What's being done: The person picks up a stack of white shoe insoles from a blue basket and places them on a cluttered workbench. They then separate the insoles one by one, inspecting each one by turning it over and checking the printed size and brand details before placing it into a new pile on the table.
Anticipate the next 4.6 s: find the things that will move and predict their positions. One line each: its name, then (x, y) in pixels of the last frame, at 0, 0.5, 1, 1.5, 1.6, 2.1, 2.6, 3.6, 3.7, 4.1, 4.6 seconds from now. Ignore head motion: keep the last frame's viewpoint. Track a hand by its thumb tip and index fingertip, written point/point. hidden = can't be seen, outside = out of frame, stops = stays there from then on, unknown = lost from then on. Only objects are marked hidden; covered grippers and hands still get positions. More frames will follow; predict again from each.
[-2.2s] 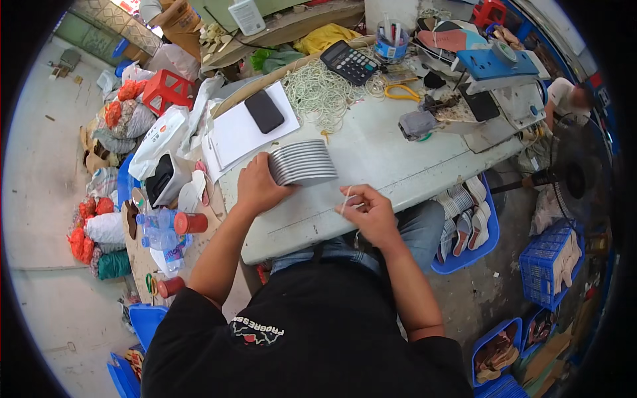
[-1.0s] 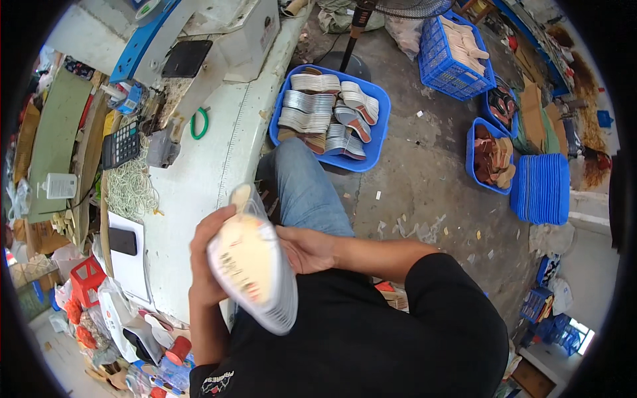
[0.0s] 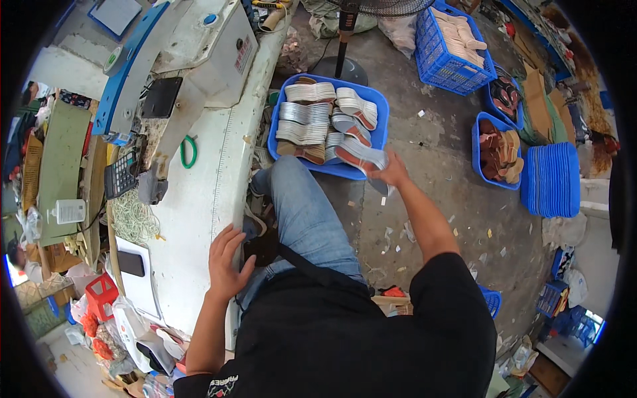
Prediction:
stack of silver-edged insoles: (362, 159) (346, 150) stops
stack of white insoles: hidden hidden outside outside outside outside outside (160, 278) (166, 280) (158, 311) (158, 319)
left hand: (251, 258)/(245, 234) (248, 270)/(236, 256) outside outside outside outside outside (172, 282)/(175, 259) (176, 283)/(178, 261) (169, 309)/(169, 287) (156, 323)/(159, 302)
right hand: (371, 176)/(392, 150) (262, 219)/(261, 214) (215, 311)/(209, 308) (206, 293)/(203, 292) (207, 292)/(205, 291) (208, 291)/(205, 290) (210, 303)/(207, 300) (200, 290)/(193, 275) (200, 297)/(201, 289) (220, 338)/(221, 328) (228, 317)/(230, 307)

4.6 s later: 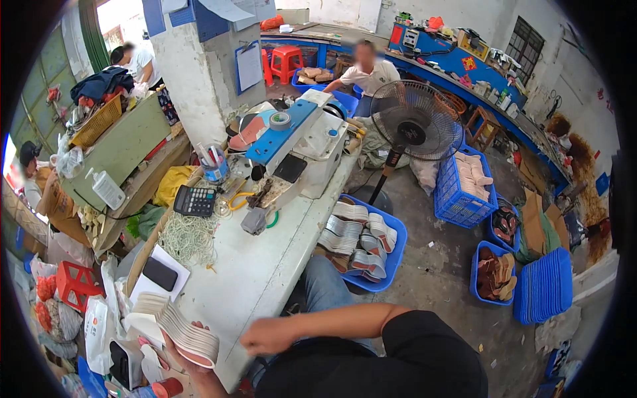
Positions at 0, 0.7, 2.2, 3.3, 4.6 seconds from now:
stack of white insoles: (175, 328) (187, 312) (214, 336) stops
stack of white insoles: hidden hidden (256, 289) (238, 292) (237, 304)
left hand: (162, 332)/(178, 317) (211, 326)/(200, 325) (194, 337)/(204, 320) (224, 302)/(227, 290) (231, 318)/(223, 299)
right hand: (252, 354)/(256, 348) (228, 332)/(222, 305) (279, 327)/(270, 311) (294, 339)/(293, 337) (286, 331)/(285, 321)

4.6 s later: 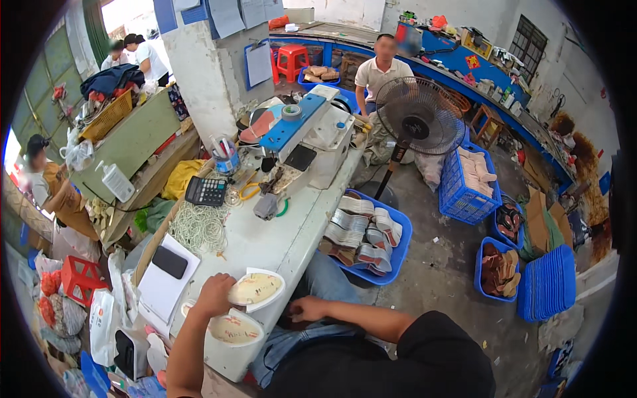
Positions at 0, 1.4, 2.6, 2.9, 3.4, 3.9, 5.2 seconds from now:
white-edged printed insole: (252, 289) (255, 287) (258, 280) (253, 264) (253, 259) (249, 249) (246, 212)
left hand: (241, 307)/(233, 288) (247, 292)/(244, 281) (262, 280)/(256, 268) (253, 267)/(259, 263) (250, 262)/(258, 255) (250, 255)/(254, 250) (233, 209)/(233, 211)
right hand: (295, 321)/(293, 312) (272, 276)/(271, 274) (273, 278)/(269, 267) (272, 260)/(269, 258) (276, 262)/(287, 272) (275, 284)/(277, 275) (264, 205)/(280, 216)

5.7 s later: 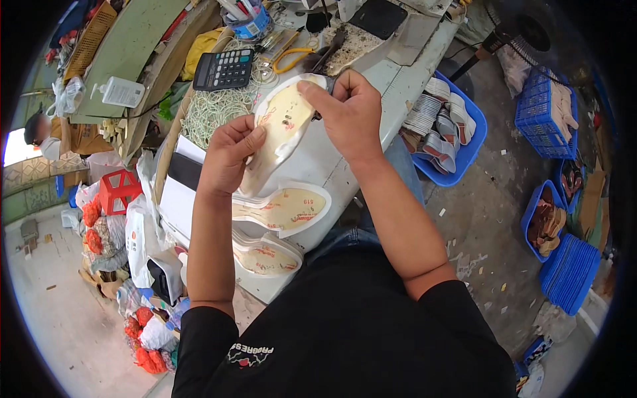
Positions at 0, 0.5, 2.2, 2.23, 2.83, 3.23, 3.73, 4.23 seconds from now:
white-edged printed insole: (280, 129) (314, 141) (308, 146) stops
white-edged printed insole: (284, 209) (284, 209) (285, 233) (286, 233) (279, 191) (273, 208) (272, 180) (306, 173)
left hand: (263, 130)/(269, 129) (305, 134)/(313, 125) (287, 228)/(290, 200) (288, 227)/(291, 199) (283, 200)/(291, 186) (281, 199)/(295, 187) (282, 189)/(294, 177) (292, 174)/(292, 173)
right hand: (305, 89)/(339, 108) (326, 106)/(336, 126) (304, 190)/(311, 193) (306, 189)/(312, 191) (318, 187)/(320, 168) (311, 205)/(311, 218) (320, 223)/(325, 216) (347, 149)/(337, 159)

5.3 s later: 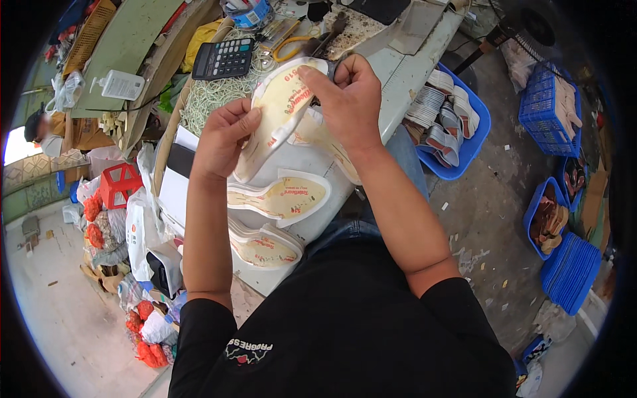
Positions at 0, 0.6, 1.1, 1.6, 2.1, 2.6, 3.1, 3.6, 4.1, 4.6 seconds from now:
white-edged printed insole: (281, 111) (315, 116) (290, 165) (295, 131) stops
white-edged printed insole: (284, 197) (284, 197) (284, 197) (273, 208) (280, 222) (274, 207) (276, 185) (271, 175) (284, 172) (306, 131)
left hand: (258, 110)/(265, 110) (301, 96)/(313, 93) (277, 199)/(266, 173) (255, 216)/(260, 190) (282, 219)/(285, 190) (296, 201)/(287, 179) (283, 182)/(299, 166) (293, 200)/(298, 180) (287, 175)/(300, 158) (282, 130)/(277, 124)
right hand: (302, 72)/(337, 86) (339, 121)/(338, 143) (326, 194)/(328, 142) (313, 180)/(315, 144) (299, 178)/(302, 180) (320, 201)/(322, 183) (320, 177)/(313, 182) (331, 202)/(350, 203) (321, 168)/(316, 167) (347, 119)/(337, 119)

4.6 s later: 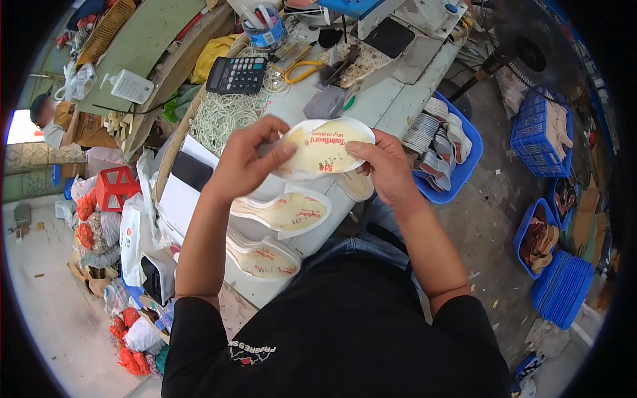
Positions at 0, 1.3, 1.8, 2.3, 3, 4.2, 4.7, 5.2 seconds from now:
white-edged printed insole: (318, 149) (317, 145) (311, 128) (295, 180) (310, 148) (305, 150) stops
white-edged printed insole: (286, 210) (286, 210) (286, 210) (286, 210) (288, 208) (290, 209) (301, 205) (291, 182)
left hand: (291, 148)/(286, 141) (307, 137)/(316, 130) (303, 97)/(310, 102) (291, 180)/(297, 172) (265, 226)/(271, 198) (302, 213)/(294, 192) (306, 203)/(320, 192) (305, 212)/(311, 192)
right hand: (352, 141)/(342, 141) (329, 103)/(342, 123) (336, 127)/(321, 148) (312, 165)/(311, 170) (338, 172)/(337, 133) (318, 213)/(321, 198) (323, 181)/(313, 187) (331, 213)/(346, 215)

